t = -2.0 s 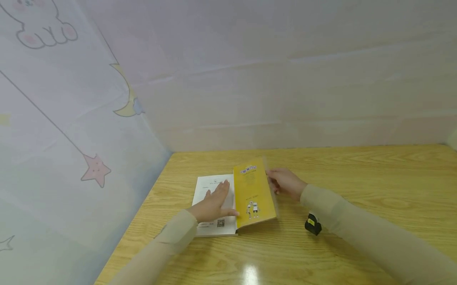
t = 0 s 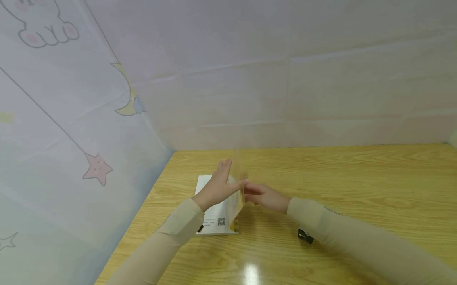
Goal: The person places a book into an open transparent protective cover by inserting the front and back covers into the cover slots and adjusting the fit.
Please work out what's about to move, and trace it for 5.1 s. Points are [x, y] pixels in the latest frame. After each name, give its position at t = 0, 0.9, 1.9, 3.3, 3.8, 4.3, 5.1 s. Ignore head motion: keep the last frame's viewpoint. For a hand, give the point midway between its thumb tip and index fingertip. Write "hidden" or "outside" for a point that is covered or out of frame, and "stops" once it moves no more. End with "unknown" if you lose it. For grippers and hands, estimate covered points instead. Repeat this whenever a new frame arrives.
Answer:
left hand: [244, 169] [236, 171] [208, 181] [205, 202] [205, 202] [207, 203] [222, 202]
right hand: [244, 192] [240, 212] [238, 216] [240, 220] unknown

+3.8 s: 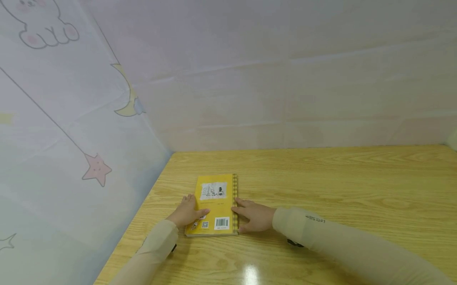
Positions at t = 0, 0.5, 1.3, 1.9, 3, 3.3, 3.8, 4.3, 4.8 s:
yellow book in transparent cover: [214, 205] [215, 205] [215, 204] [215, 204] [214, 204] [215, 202] [212, 194] [205, 184] [201, 185]
left hand: [204, 203] [206, 203] [222, 202] [231, 203] [244, 207] [244, 205] [226, 190] [211, 184] [203, 175]

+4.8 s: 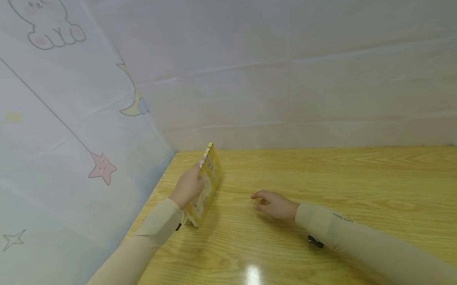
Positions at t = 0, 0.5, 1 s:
yellow book in transparent cover: [204, 184] [210, 188] [216, 186]
right hand: [257, 204] [255, 202] [254, 195]

